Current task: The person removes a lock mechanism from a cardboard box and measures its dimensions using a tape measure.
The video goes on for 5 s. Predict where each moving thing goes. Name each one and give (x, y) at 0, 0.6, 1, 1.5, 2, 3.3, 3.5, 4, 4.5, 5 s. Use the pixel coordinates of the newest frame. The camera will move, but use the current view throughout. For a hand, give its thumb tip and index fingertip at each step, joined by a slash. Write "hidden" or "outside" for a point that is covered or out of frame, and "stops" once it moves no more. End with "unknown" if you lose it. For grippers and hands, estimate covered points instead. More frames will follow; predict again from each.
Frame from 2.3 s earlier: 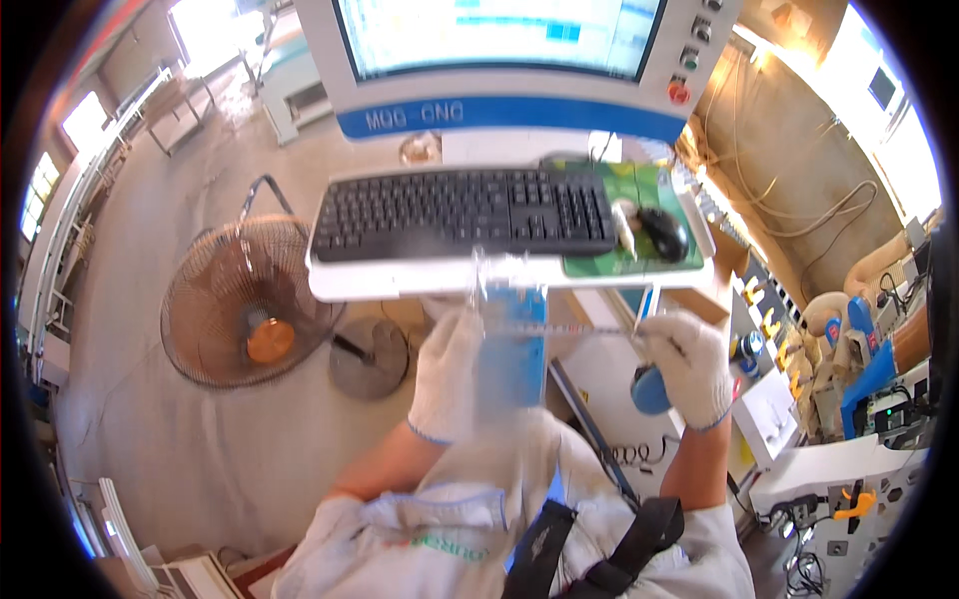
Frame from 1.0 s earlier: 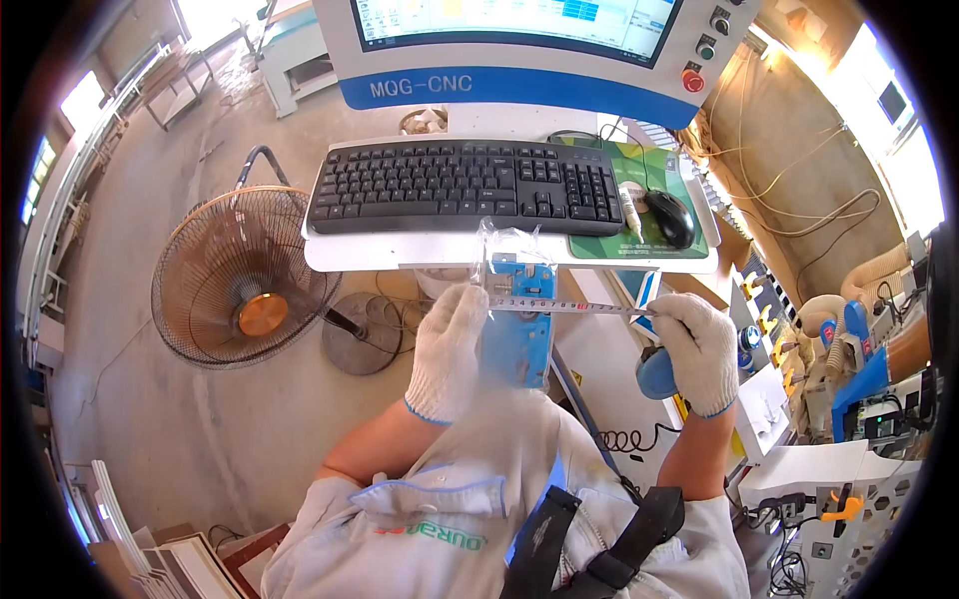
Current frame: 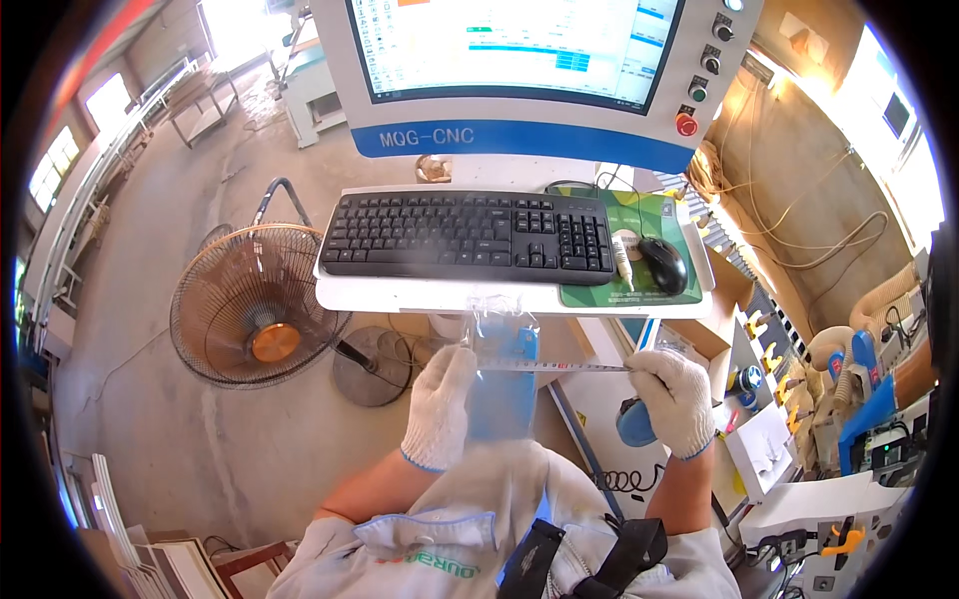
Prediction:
blue lock mechanism in clear plastic bag: (502, 382) (552, 401) (548, 402) (538, 385) (539, 387) (541, 375) (541, 374) (534, 376) stops
blue tape measure: (635, 422) (673, 440) (672, 441) (671, 419) (671, 419) stops
left hand: (466, 350)/(486, 347) (518, 369)/(536, 368) (513, 370)/(533, 370) (496, 357)/(513, 356) (498, 353)/(517, 356) (502, 342)/(520, 347) (500, 338)/(518, 342) (495, 344)/(512, 349) stops
right hand: (642, 374)/(634, 363) (679, 396)/(672, 386) (674, 398)/(668, 388) (672, 375)/(664, 366) (674, 372)/(667, 363) (678, 362)/(669, 351) stops

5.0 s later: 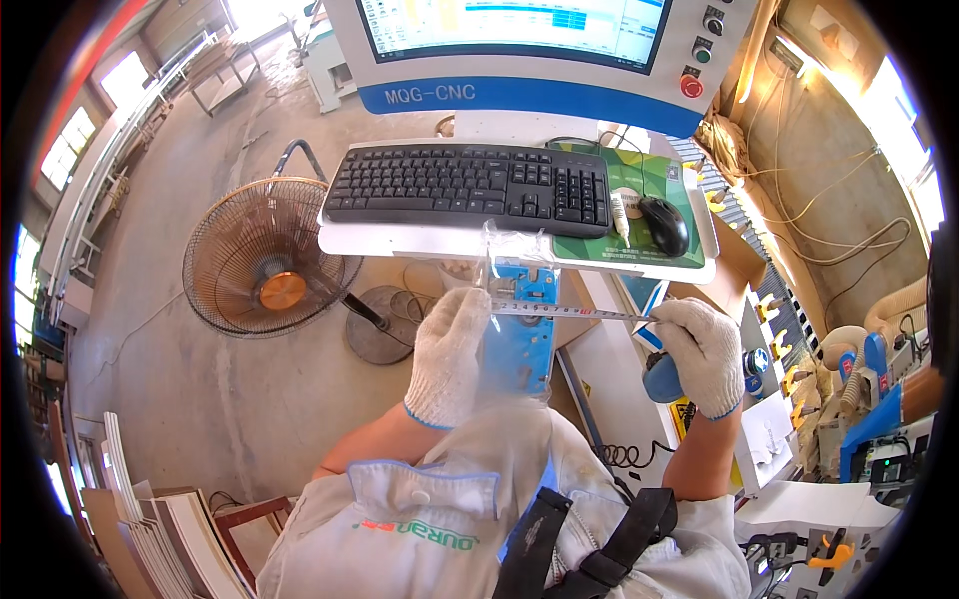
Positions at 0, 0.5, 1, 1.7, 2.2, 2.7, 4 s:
left hand: (479, 291)/(500, 299) (475, 290)/(494, 293) (476, 287)/(499, 293) (483, 286)/(507, 292) (485, 290)/(506, 299) (488, 289)/(511, 295) (484, 278)/(518, 278)

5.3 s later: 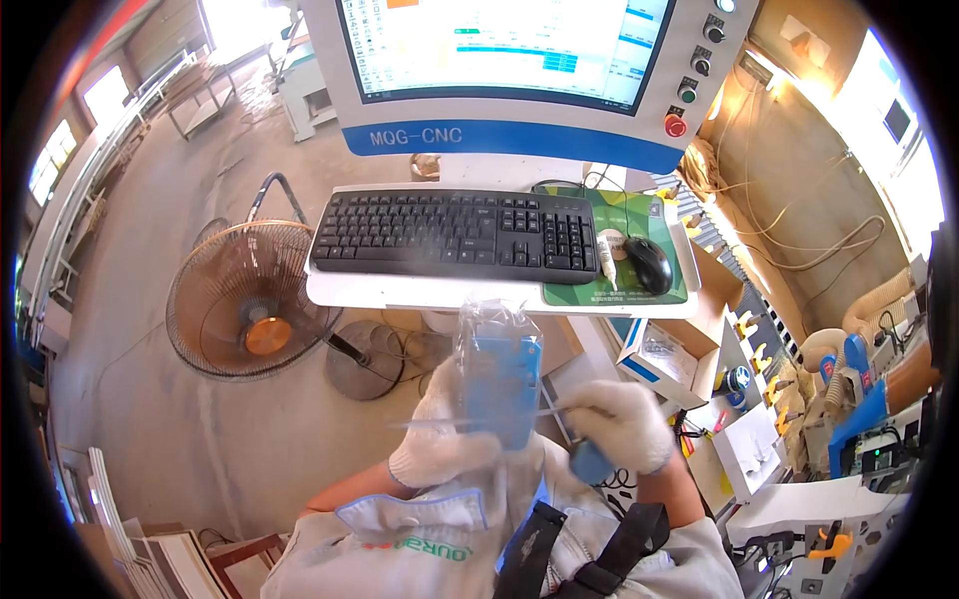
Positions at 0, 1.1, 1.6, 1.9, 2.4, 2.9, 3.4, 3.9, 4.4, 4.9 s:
blue lock mechanism in clear plastic bag: (499, 383) (435, 368) (435, 368) (434, 359) (436, 371) (464, 418) (468, 419) (474, 426) (445, 362) (448, 357)
blue tape measure: (590, 460) (502, 447) (502, 445) (489, 422) (586, 427) (585, 393) (579, 383) (579, 391) (604, 421) (586, 431)
left hand: (497, 433)/(505, 354) (421, 383)/(425, 348) (421, 382)/(424, 347) (420, 377)/(426, 342) (386, 329)/(446, 326) (431, 352)/(489, 368) (452, 378)/(494, 377) (456, 405)/(497, 382) (411, 338)/(455, 335) (418, 378)/(461, 316)
right hand: (578, 418)/(566, 405) (642, 264)/(653, 242) (649, 261)/(671, 229) (514, 406)/(525, 359) (575, 395)/(565, 393) (547, 367)/(545, 360) (546, 359)/(542, 354) (550, 367)/(545, 360) (589, 391)/(583, 382) (589, 399)/(586, 393)

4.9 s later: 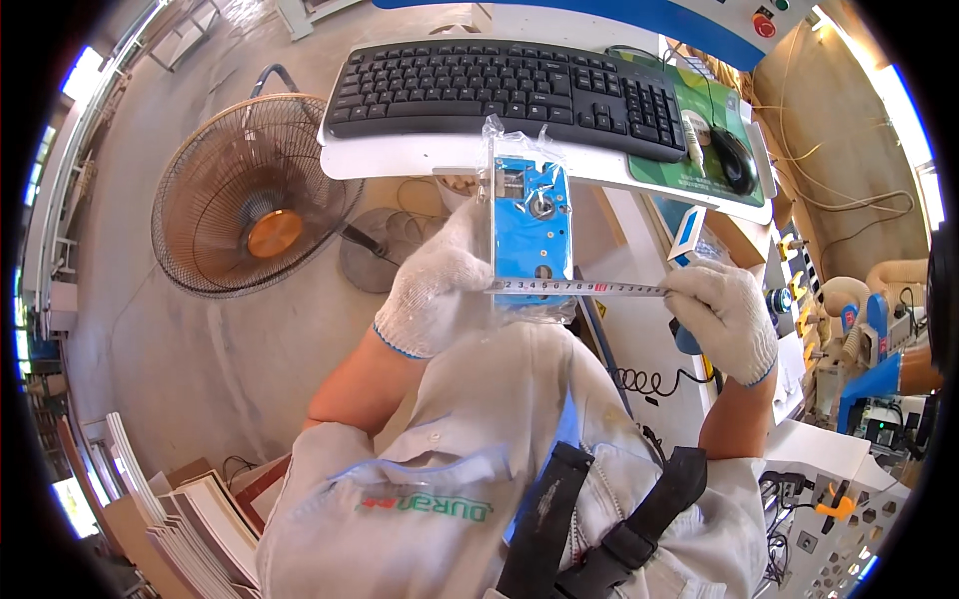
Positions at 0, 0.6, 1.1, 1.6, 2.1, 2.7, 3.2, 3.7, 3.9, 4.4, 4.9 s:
blue lock mechanism in clear plastic bag: (530, 234) (526, 232) (526, 230) (524, 228) (523, 226) (518, 224) (511, 216) (517, 221) (518, 221) (521, 222) (544, 236)
blue tape measure: (689, 337) (690, 325) (689, 322) (691, 319) (692, 316) (690, 315) (685, 308) (686, 319) (688, 320) (689, 321) (645, 352)
left hand: (500, 263)/(536, 183) (493, 275)/(522, 186) (496, 264)/(522, 183) (497, 262)/(520, 183) (496, 253)/(523, 183) (487, 252)/(512, 184) (492, 263)/(514, 184) (486, 255)/(517, 186) (491, 259)/(521, 185) (491, 263)/(520, 185) (523, 289)/(546, 207)
right hand: (677, 297)/(671, 290) (677, 288)/(670, 278) (675, 284)/(669, 277) (676, 283)/(671, 276) (677, 277)/(667, 266) (678, 278)/(668, 270) (670, 280)/(662, 270) (664, 282)/(658, 273) (666, 281)/(657, 274) (667, 281)/(657, 272) (618, 307)/(609, 293)

